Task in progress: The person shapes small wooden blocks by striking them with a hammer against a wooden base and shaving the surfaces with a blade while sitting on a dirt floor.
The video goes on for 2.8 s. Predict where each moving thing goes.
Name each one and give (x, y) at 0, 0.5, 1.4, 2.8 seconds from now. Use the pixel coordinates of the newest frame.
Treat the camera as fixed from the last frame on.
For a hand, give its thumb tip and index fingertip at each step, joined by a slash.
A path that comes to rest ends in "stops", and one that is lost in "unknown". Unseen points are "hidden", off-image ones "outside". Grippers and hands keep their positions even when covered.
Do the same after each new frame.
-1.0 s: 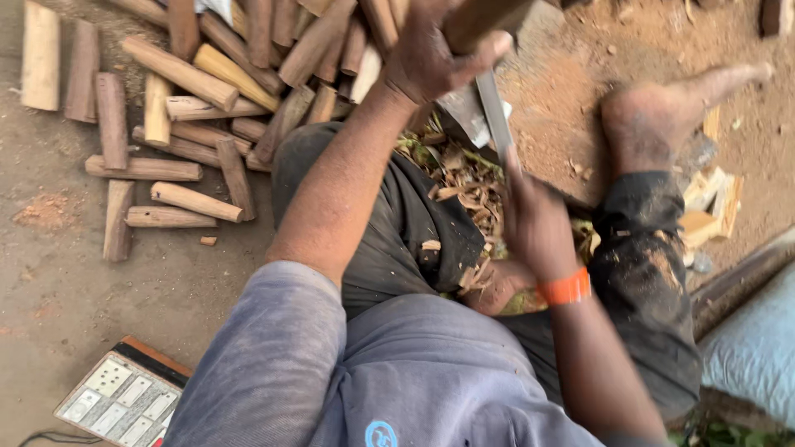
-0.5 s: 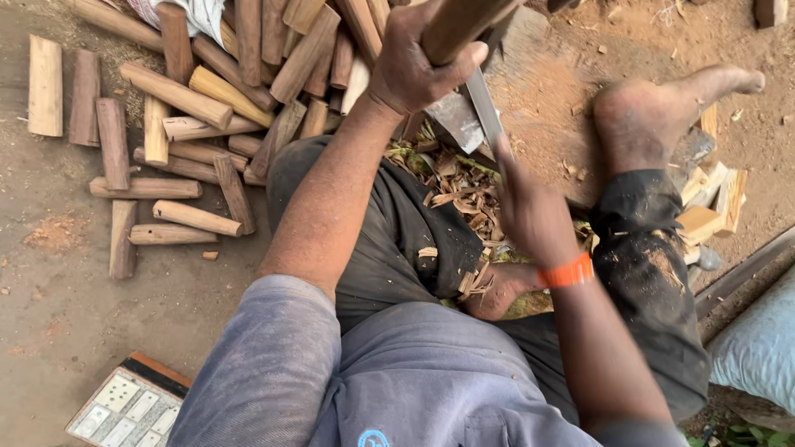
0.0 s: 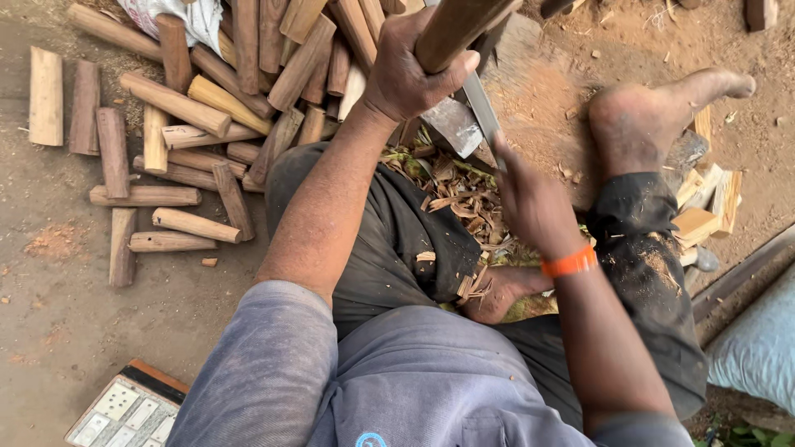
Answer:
flat metal file blade: (482, 109) (481, 110) (482, 123) (473, 142)
left hand: (472, 61)/(461, 44) (467, 65)/(459, 46) (463, 64)/(447, 56) (474, 67)/(470, 31)
right hand: (498, 182)/(501, 143) (501, 182)/(500, 142) (502, 193)/(502, 153) (494, 215)/(494, 177)

